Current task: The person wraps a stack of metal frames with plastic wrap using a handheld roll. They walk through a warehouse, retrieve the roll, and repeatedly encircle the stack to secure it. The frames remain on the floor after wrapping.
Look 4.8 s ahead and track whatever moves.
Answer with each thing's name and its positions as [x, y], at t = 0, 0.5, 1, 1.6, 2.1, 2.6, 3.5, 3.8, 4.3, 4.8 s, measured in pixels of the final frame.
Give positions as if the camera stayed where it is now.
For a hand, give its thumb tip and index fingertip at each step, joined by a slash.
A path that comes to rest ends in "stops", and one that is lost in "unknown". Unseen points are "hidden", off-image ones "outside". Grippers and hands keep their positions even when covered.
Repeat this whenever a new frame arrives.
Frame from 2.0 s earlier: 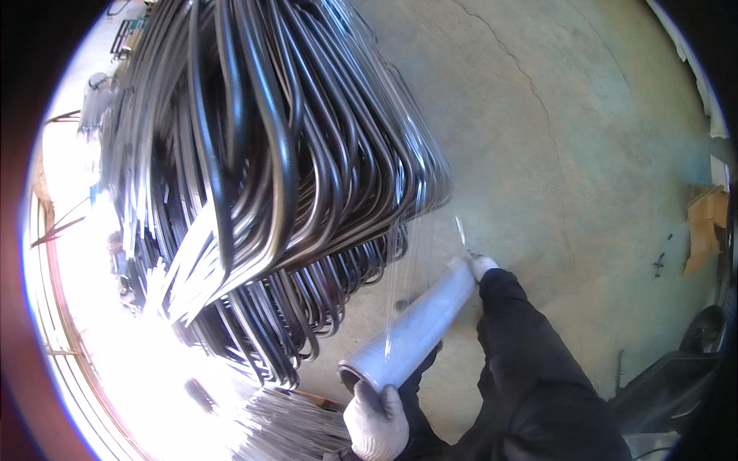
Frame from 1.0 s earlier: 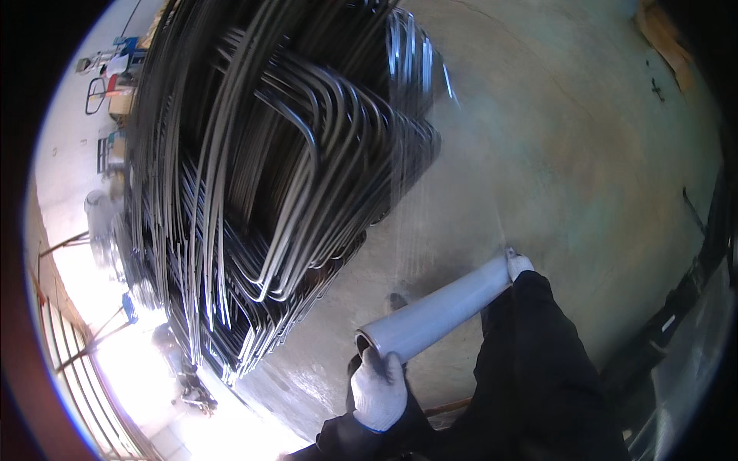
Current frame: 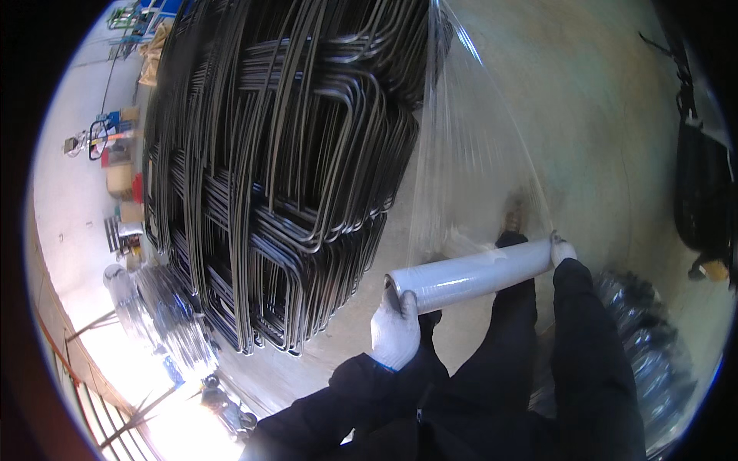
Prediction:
roll of clear plastic wrap: [470, 277] [428, 323] [391, 343] [347, 321] [317, 322] [305, 338] [264, 342] [257, 341] [232, 320] [218, 311]
left hand: [407, 295]/[399, 289] [366, 345]/[360, 332] [341, 359]/[337, 348] [324, 355]/[316, 344] [306, 360]/[301, 354] [280, 367]/[275, 358] [238, 366]/[236, 357] [230, 360]/[229, 353] [200, 331]/[201, 323] [185, 314]/[186, 308]
right hand: [551, 232]/[554, 244] [510, 286]/[515, 286] [467, 320]/[468, 325] [407, 285]/[411, 284] [361, 280]/[360, 281] [360, 320]/[363, 316] [317, 332]/[320, 333] [310, 338]/[313, 339] [283, 332]/[282, 330] [261, 325]/[265, 323]

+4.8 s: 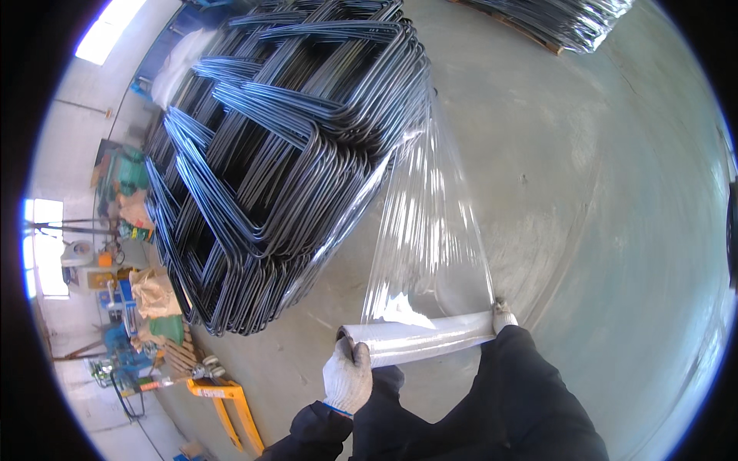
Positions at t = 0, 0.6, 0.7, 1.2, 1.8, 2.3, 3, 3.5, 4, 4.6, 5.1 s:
roll of clear plastic wrap: [420, 338] [353, 370] [348, 379] [321, 388] [291, 380] [269, 365] [228, 346] [207, 327] [192, 317] [168, 299] [160, 288]
left hand: [355, 349]/[347, 346] [286, 375]/[282, 368] [283, 380]/[281, 373] [259, 378]/[259, 373] [241, 362]/[242, 357] [225, 349]/[227, 345] [191, 336]/[192, 333] [172, 319]/[173, 313] [160, 307]/[162, 301] [138, 284]/[141, 278] [132, 270]/[137, 264]
right hand: [490, 303]/[490, 306] [436, 350]/[440, 360] [433, 357]/[438, 365] [405, 386]/[409, 393] [366, 387]/[371, 394] [340, 381]/[345, 388] [290, 362]/[293, 366] [264, 356]/[266, 359] [240, 346]/[241, 348] [209, 333]/[210, 332] [192, 327]/[195, 327]

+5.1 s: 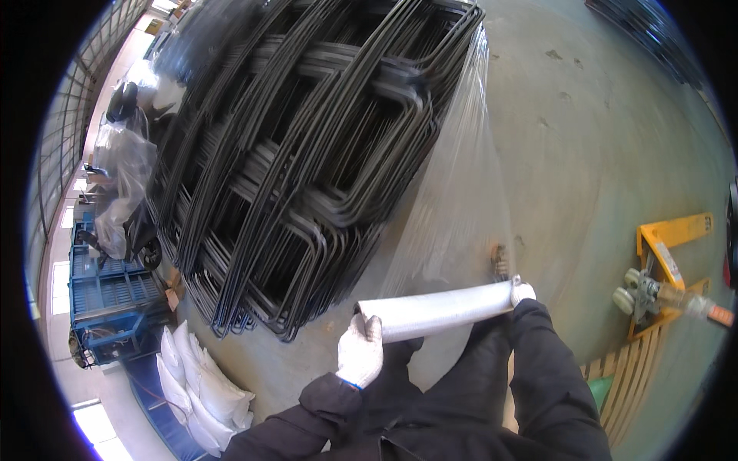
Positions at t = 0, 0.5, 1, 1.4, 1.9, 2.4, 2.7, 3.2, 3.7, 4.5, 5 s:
roll of clear plastic wrap: [436, 310] [398, 356] [362, 368] [321, 354] [290, 332] [260, 326] [252, 314] [225, 289] [210, 284] [186, 250] [176, 218]
left hand: [373, 322]/[364, 319] [329, 365]/[327, 361] [303, 366]/[302, 363] [270, 351]/[271, 348] [249, 343]/[246, 332] [225, 336]/[222, 327] [215, 319]/[214, 309] [192, 283]/[194, 279] [178, 272]/[182, 266] [163, 231]/[166, 228] [161, 199]/[165, 196]
right hand: [511, 272]/[513, 286] [482, 323]/[485, 334] [445, 355]/[445, 363] [396, 344]/[400, 351] [358, 317]/[361, 322] [320, 321]/[323, 321] [312, 323]/[312, 326] [280, 316]/[280, 317] [256, 313]/[258, 315] [216, 287]/[222, 290] [197, 257]/[198, 259]

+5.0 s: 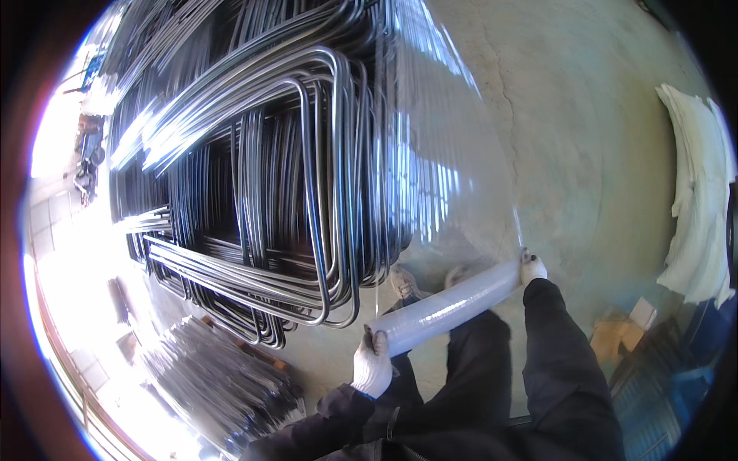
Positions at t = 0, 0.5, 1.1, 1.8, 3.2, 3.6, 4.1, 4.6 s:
roll of clear plastic wrap: [446, 309] [374, 313] [305, 316] [273, 324] [192, 296] [177, 279] [169, 255] [164, 221]
left hand: [380, 335]/[380, 335] [337, 344]/[332, 339] [271, 345]/[260, 329] [229, 329]/[227, 316] [158, 279]/[161, 273] [149, 265]/[152, 260] [141, 248]/[146, 241] [136, 239]/[138, 233]
right hand: [518, 247]/[524, 255] [434, 259]/[438, 259] [372, 287]/[372, 291] [347, 330]/[347, 331] [237, 322]/[247, 326] [220, 306]/[222, 306] [208, 280]/[214, 281] [212, 223]/[218, 222]

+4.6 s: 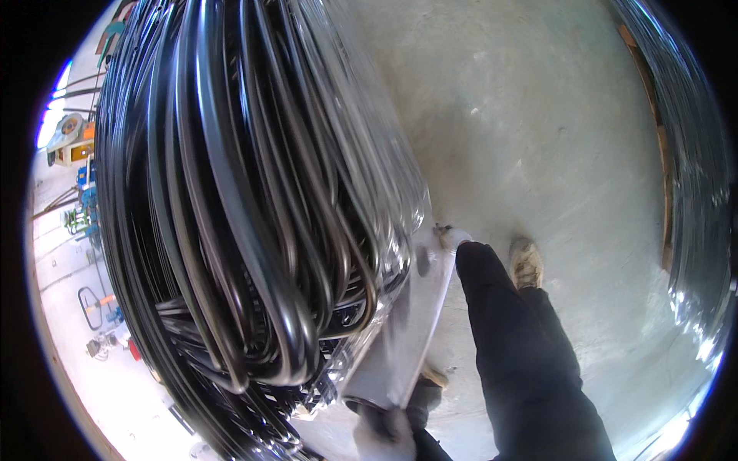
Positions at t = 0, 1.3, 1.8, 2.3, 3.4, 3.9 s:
roll of clear plastic wrap: [406, 328] [329, 371] [298, 380] [285, 391] [219, 377] [189, 346]
left hand: [401, 407]/[385, 397] [283, 424]/[271, 412] [252, 418]/[240, 401] [233, 411]/[229, 396] [180, 374]/[181, 363] [160, 349]/[163, 339]
right hand: [436, 228]/[438, 223] [407, 330]/[411, 324] [380, 350]/[384, 347] [367, 385]/[372, 382] [280, 395]/[287, 394] [249, 374]/[257, 375]

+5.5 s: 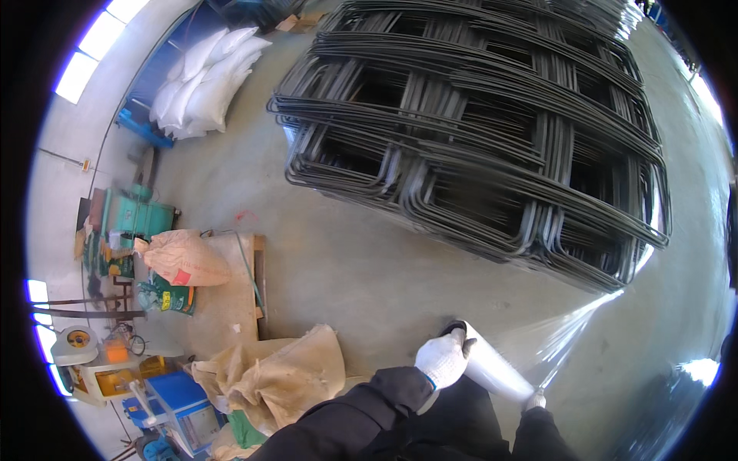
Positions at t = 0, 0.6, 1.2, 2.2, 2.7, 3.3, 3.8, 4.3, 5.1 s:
roll of clear plastic wrap: [492, 368] [399, 346] [332, 305] [279, 199] [272, 155] [279, 103] [299, 54] [327, 14] outside
left hand: [477, 339]/[463, 341] [340, 289]/[337, 285] [285, 228]/[285, 231] [248, 127]/[253, 129] [259, 86]/[269, 86] [280, 41]/[286, 43] [309, 3]/[314, 6] outside outside
right hand: [544, 384]/[530, 390] [458, 391]/[448, 389] [391, 371]/[392, 386] [309, 273]/[312, 284] [283, 225]/[282, 232] [261, 168]/[266, 177] [267, 104]/[273, 113] [309, 44]/[308, 53] [359, 21]/[358, 24]

